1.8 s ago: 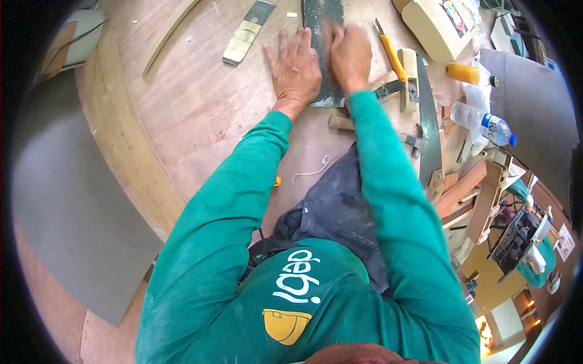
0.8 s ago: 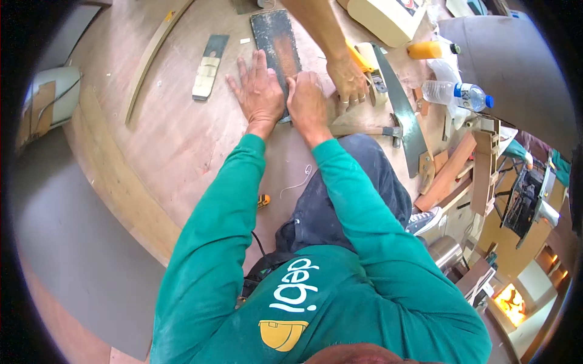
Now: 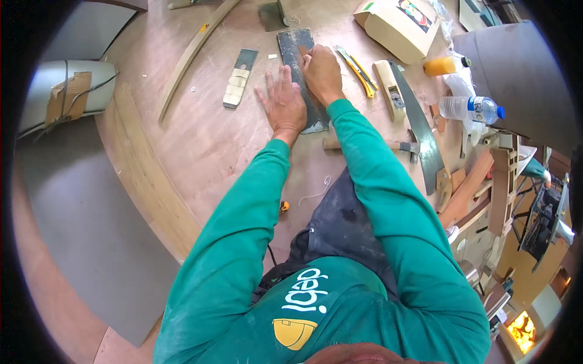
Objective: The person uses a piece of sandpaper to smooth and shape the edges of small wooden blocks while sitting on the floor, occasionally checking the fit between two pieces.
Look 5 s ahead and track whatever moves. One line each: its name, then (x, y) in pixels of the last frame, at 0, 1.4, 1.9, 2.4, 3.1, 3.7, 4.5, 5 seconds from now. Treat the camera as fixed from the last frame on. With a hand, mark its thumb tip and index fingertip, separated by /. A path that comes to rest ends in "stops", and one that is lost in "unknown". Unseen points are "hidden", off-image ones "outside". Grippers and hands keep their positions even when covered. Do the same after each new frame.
right hand: (303, 55)/(310, 59) (306, 67)/(313, 66) (300, 62)/(305, 61) (299, 60)/(306, 62) (313, 103)/(316, 102) (300, 53)/(310, 55) (306, 91)/(312, 91) (307, 86)/(314, 87)

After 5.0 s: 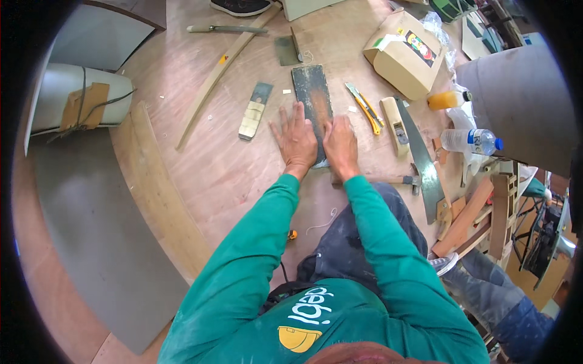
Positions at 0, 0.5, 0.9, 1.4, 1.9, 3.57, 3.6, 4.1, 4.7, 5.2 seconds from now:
right hand: (326, 121)/(331, 121) (325, 116)/(330, 117) (325, 122)/(330, 124) (325, 125)/(330, 127) (324, 123)/(327, 122) (324, 91)/(330, 91) (325, 90)/(330, 91) (324, 96)/(329, 97) (326, 123)/(329, 122) (327, 81)/(328, 84)

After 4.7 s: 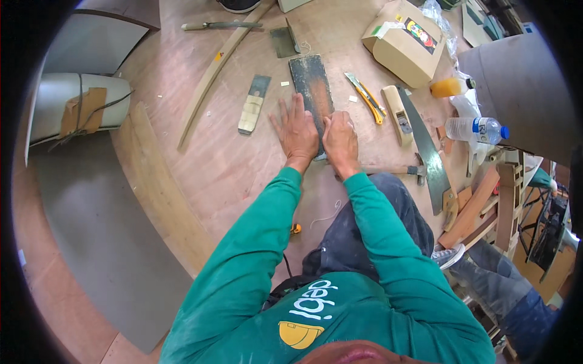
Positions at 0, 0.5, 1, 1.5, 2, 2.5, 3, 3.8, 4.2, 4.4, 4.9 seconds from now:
small thin reddish wood piece: hidden (320, 80) (328, 82) (359, 122) (346, 121) (344, 131) (344, 132) (339, 118) (340, 118) (339, 114) (336, 109)
right hand: (326, 114)/(329, 112) (324, 70)/(326, 74) (331, 85)/(327, 87) (363, 117)/(355, 112) (351, 114)/(346, 113) (343, 124)/(343, 125) (343, 124)/(344, 125) (345, 111)/(337, 114) stops

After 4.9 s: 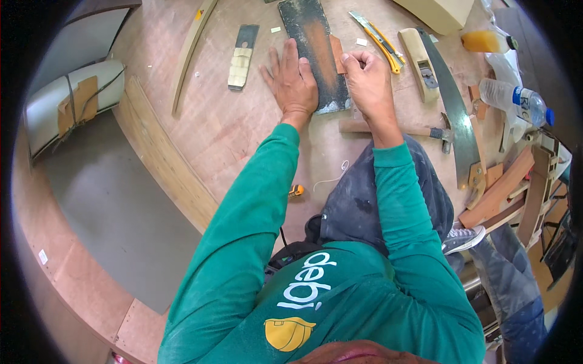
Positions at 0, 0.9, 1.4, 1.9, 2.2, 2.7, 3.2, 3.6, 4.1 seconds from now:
right hand: (344, 56)/(342, 60) (329, 67)/(336, 68) (319, 38)/(330, 35) (323, 45)/(333, 44) (318, 21)/(325, 22) (324, 23)/(330, 23) (324, 43)/(328, 44) (326, 40)/(333, 41) (331, 59)/(337, 60)

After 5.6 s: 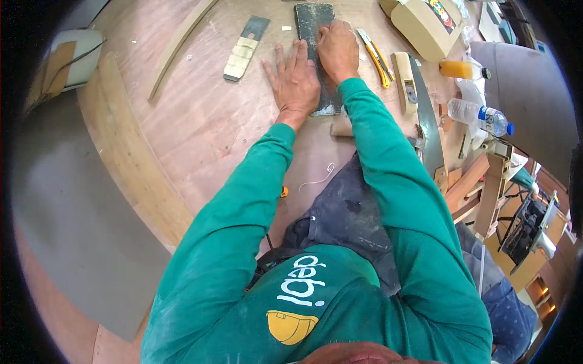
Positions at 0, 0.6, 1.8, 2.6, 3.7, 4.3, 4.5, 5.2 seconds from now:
small thin reddish wood piece: hidden hidden hidden (443, 247) (431, 243) (453, 242) (443, 247) (424, 260)
long reddish wood plank with mitred end: (467, 183) (467, 183) (467, 183) (467, 183) (455, 203) (447, 256) (434, 253) (416, 255)
right hand: (323, 37)/(330, 39) (327, 70)/(330, 74) (314, 28)/(315, 24) (442, 252)/(444, 248) (444, 246)/(446, 238) (449, 244)/(458, 239) (437, 248)/(449, 246) (427, 265)/(429, 256)

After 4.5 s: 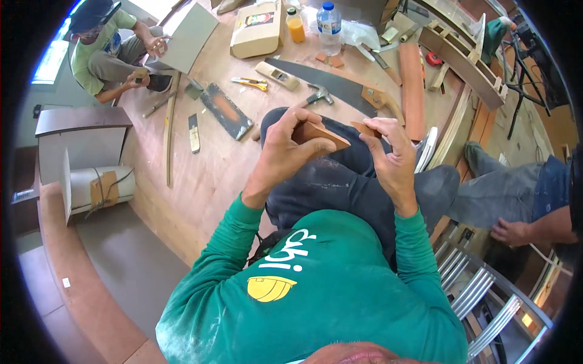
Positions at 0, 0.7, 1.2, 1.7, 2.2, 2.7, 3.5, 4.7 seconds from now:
small thin reddish wood piece: (365, 129) (356, 158) (346, 163) (314, 141) (285, 148) (238, 168) (209, 175) (209, 135)
long reddish wood plank with mitred end: (321, 136) (317, 155) (320, 158) (313, 146) (275, 138) (255, 148) (251, 149) (227, 136)
left hand: (330, 145)/(319, 122) (348, 167)/(341, 146) (350, 180)/(347, 152) (300, 138)/(292, 125) (276, 155)/(269, 133) (228, 168)/(231, 165) (204, 176)/(201, 177) (203, 134)/(188, 126)
right hand: (363, 137)/(367, 122) (364, 160)/(364, 152) (357, 172)/(354, 163) (328, 165)/(334, 147) (299, 159)/(305, 146) (262, 182)/(263, 163) (233, 178)/(217, 155) (226, 162)/(221, 128)

